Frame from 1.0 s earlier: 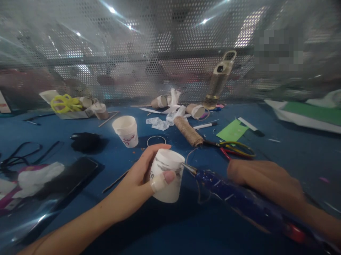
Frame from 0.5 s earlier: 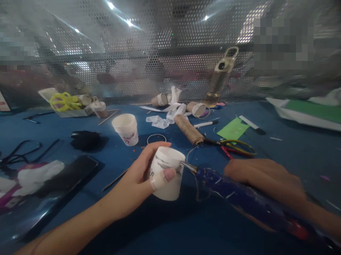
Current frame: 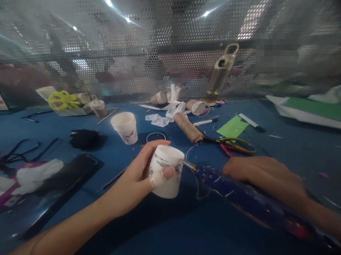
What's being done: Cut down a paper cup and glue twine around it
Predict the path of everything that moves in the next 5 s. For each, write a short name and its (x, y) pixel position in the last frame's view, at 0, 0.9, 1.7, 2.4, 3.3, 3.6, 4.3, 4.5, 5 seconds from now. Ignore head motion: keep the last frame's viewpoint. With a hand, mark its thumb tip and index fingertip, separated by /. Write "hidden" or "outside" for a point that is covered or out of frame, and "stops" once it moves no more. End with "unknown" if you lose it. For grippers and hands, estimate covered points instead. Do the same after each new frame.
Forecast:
white printed paper cup: (167, 171) (167, 170) (167, 169) (167, 169) (168, 169) (168, 169) (159, 159) stops
blue hot glue gun: hidden (246, 200) (246, 200) (244, 198) (244, 198) (245, 199) (220, 233) (215, 240) (196, 207)
jute twine strand: (197, 183) (197, 183) (198, 183) (198, 182) (197, 183) (197, 183) (186, 184) (183, 183) (179, 170)
left hand: (175, 164)/(169, 145) (175, 165)/(169, 145) (176, 168)/(169, 145) (174, 168)/(169, 143) (175, 169)/(170, 143) (176, 169)/(170, 144) (166, 151)/(162, 136) (168, 150)/(161, 135) (163, 154)/(159, 134)

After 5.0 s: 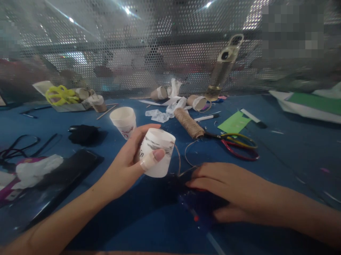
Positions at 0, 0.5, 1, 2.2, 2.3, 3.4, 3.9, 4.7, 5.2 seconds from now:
white printed paper cup: (158, 152) (169, 164) (179, 168) (173, 165) (174, 166) (176, 167) stops
jute twine strand: (180, 164) (195, 174) (205, 181) (197, 163) (197, 164) (198, 166) stops
left hand: (163, 148)/(159, 128) (177, 166)/(171, 135) (196, 177)/(181, 142) (186, 172)/(175, 140) (186, 172)/(176, 141) (189, 175)/(178, 143) (189, 174)/(178, 143) stops
right hand: (209, 213)/(186, 189) (202, 200)/(207, 177) (205, 184)/(199, 180) (197, 169)/(201, 167) (196, 169)/(200, 166) (198, 168)/(202, 169) (198, 167)/(204, 169) (201, 168)/(202, 170) (201, 169)/(200, 170)

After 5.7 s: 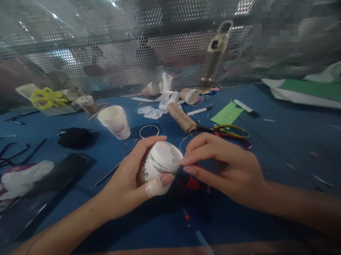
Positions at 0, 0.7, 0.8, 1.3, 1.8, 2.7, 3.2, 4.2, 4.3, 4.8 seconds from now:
jute twine strand: (182, 164) (183, 167) (182, 168) (182, 170) (182, 170) (180, 171) (180, 172) (179, 175) stops
left hand: (174, 174)/(166, 141) (174, 176)/(166, 141) (174, 176)/(167, 142) (176, 177)/(168, 143) (176, 177)/(169, 144) (176, 181)/(167, 144) (174, 181)/(166, 143) (170, 184)/(166, 144) stops
right hand: (184, 166)/(182, 166) (183, 170)/(186, 169) (183, 170)/(186, 170) (185, 168)/(184, 171) (184, 168)/(184, 171) (183, 169)/(183, 172) (181, 170)/(183, 173) (180, 174)/(181, 175) stops

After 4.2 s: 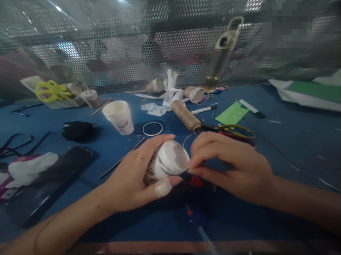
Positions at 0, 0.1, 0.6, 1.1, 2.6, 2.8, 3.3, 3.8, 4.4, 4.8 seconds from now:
right hand: (188, 169)/(190, 169) (188, 168)/(189, 168) (188, 168)/(188, 169) (188, 169)/(189, 171) (187, 176)/(187, 174) (188, 177)/(190, 174) (191, 170)/(189, 176) (188, 167)/(193, 167) (187, 165)/(189, 162) (190, 165)/(189, 168)

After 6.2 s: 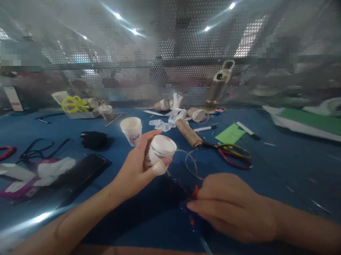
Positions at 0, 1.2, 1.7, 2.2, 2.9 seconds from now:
white printed paper cup: (160, 153) (156, 149) (169, 157) (176, 160) (181, 161)
blue hot glue gun: (186, 202) hidden (242, 159) (235, 167) (241, 173)
jute twine strand: (192, 160) (183, 154) (196, 159) (204, 167) (210, 169)
left hand: (171, 159)/(163, 133) (161, 144)/(159, 135) (171, 149)/(172, 138) (178, 152)/(178, 143) (183, 163)/(180, 143)

